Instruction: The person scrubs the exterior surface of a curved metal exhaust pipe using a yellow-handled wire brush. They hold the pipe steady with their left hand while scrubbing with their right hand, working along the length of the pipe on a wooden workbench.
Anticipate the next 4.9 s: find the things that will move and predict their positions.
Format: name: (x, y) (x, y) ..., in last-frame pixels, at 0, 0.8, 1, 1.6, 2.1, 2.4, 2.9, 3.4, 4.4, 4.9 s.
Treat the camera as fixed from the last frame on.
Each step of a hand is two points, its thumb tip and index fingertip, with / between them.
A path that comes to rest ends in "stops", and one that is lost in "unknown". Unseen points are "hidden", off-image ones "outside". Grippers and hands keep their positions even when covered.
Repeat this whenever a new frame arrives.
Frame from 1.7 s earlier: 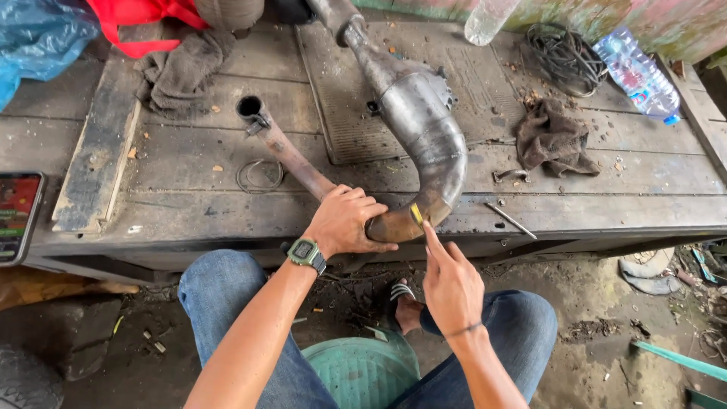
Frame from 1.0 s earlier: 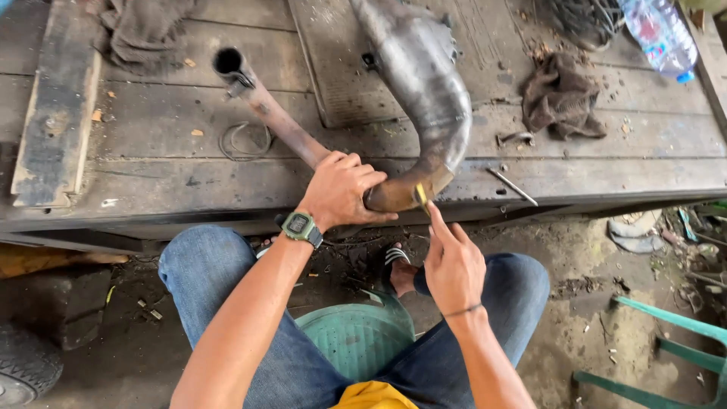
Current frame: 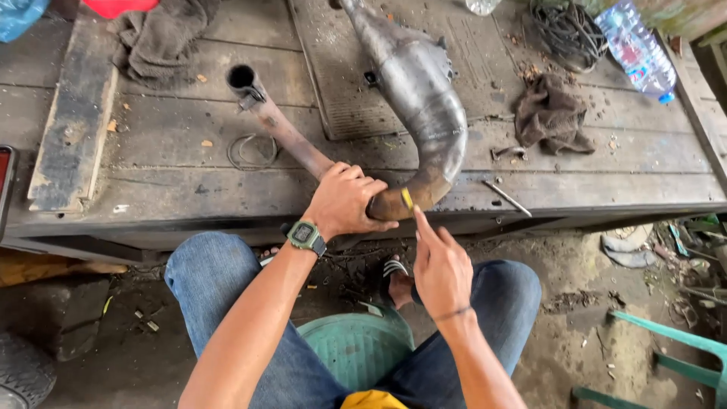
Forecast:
yellow-handled wire brush: (413, 209) (399, 212) (404, 216) (406, 227) (419, 225) (424, 229) (433, 206) (426, 217) (432, 213) (417, 199)
right hand: (426, 238)/(420, 207) (405, 238)/(399, 207) (408, 243)/(403, 215) (405, 246)/(405, 227) (415, 242)/(419, 225) (422, 246)/(426, 229) (434, 227)/(436, 203) (429, 239)/(427, 213) (444, 240)/(436, 215) (431, 227)/(421, 197)

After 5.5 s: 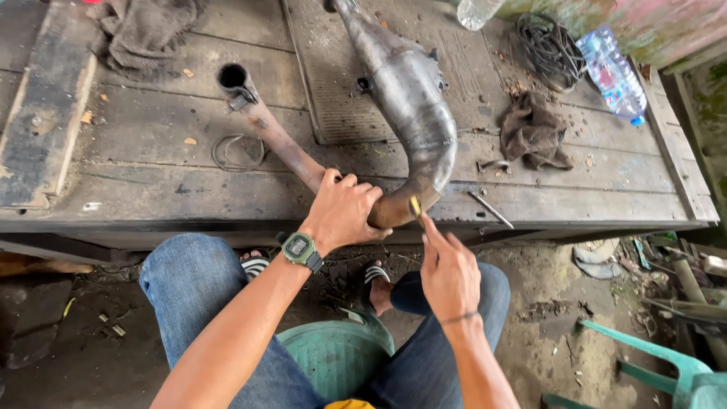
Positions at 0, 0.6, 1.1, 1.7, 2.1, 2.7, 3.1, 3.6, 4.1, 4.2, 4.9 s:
yellow-handled wire brush: (421, 217) (413, 222) (417, 225) (425, 225) (426, 228) (441, 197) (435, 206) (452, 175) (429, 201) (448, 187) (462, 196)
left hand: (384, 233)/(375, 199) (384, 233)/(375, 198) (383, 232)/(375, 199) (383, 233)/(375, 200) (408, 233)/(390, 196) stops
right hand: (430, 243)/(424, 217) (423, 246)/(418, 221) (426, 248)/(422, 220) (440, 252)/(428, 223) (436, 257)/(427, 230) (452, 226)/(441, 200) (448, 241)/(435, 211) (462, 207)/(451, 179) (447, 235)/(431, 205) (462, 220)/(446, 193) (466, 202)/(465, 199)

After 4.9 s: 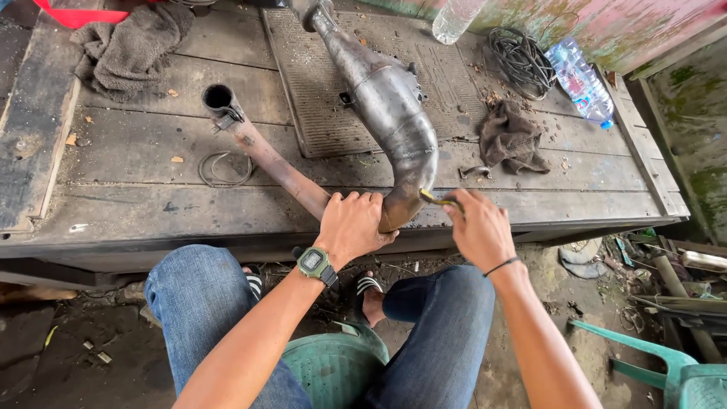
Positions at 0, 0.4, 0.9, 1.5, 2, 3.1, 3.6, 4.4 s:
yellow-handled wire brush: (443, 202) (456, 177) (457, 167) (458, 173) (464, 164) (440, 184) (450, 175) (447, 179)
right hand: (447, 207)/(446, 205) (431, 177)/(449, 186) (427, 180)/(453, 176) (427, 189)/(452, 178) (434, 173)/(458, 172) (406, 194)/(432, 193) (419, 185)/(444, 185) (411, 191)/(439, 190)

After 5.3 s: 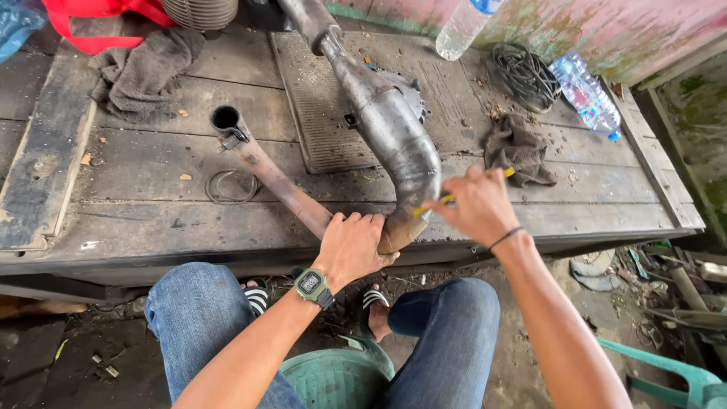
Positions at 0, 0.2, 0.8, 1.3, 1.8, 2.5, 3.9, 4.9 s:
yellow-handled wire brush: (457, 195) (446, 210) (454, 197) (448, 206) (455, 216) (440, 218) (468, 191) (468, 191)
right hand: (423, 205)/(448, 203) (414, 221)/(439, 217) (421, 204)/(448, 204) (413, 214)/(439, 214) (422, 217)/(445, 221) (410, 219)/(428, 223) (439, 197)/(459, 198) (437, 193)/(459, 195)

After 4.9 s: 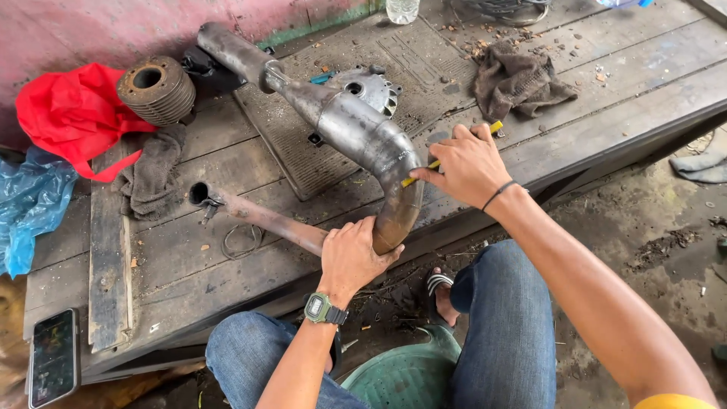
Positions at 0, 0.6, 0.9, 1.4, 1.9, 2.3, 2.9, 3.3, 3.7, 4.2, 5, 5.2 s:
yellow-handled wire brush: (448, 159) (440, 202) (444, 224) (444, 226) (449, 204) (434, 217) (455, 193) (434, 225) (457, 198) (456, 197) (450, 203) (442, 214)
right hand: (415, 175)/(442, 165) (403, 210)/(431, 213) (405, 220)/(430, 231) (417, 222)/(431, 231) (424, 212)/(436, 209) (411, 236)/(426, 223) (429, 212)/(440, 204) (414, 241)/(428, 231) (436, 209)/(448, 203) (434, 208)/(446, 200) (430, 220)/(446, 208) (420, 231)/(439, 220)

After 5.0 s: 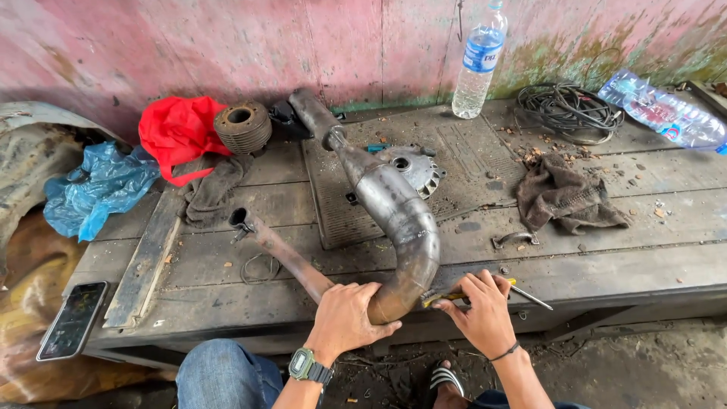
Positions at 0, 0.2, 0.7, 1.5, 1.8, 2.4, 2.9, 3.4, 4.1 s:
yellow-handled wire brush: (462, 294) (451, 302) (445, 305) (465, 292) (463, 292) (463, 294) (463, 293) (455, 299) (461, 298)
left hand: (403, 324)/(376, 290) (402, 325)/(378, 291) (402, 324)/(379, 294) (402, 322)/(376, 296) (403, 321)/(376, 297) (402, 322)/(376, 297) (402, 321)/(376, 296) (407, 321)/(369, 308) (393, 330)/(378, 291)
right hand: (437, 305)/(458, 298) (424, 313)/(447, 308) (415, 318)/(438, 313) (439, 299)/(458, 299) (439, 300)/(456, 298) (439, 300)/(456, 300) (439, 300)/(456, 299) (427, 306)/(452, 308) (431, 303)/(451, 300)

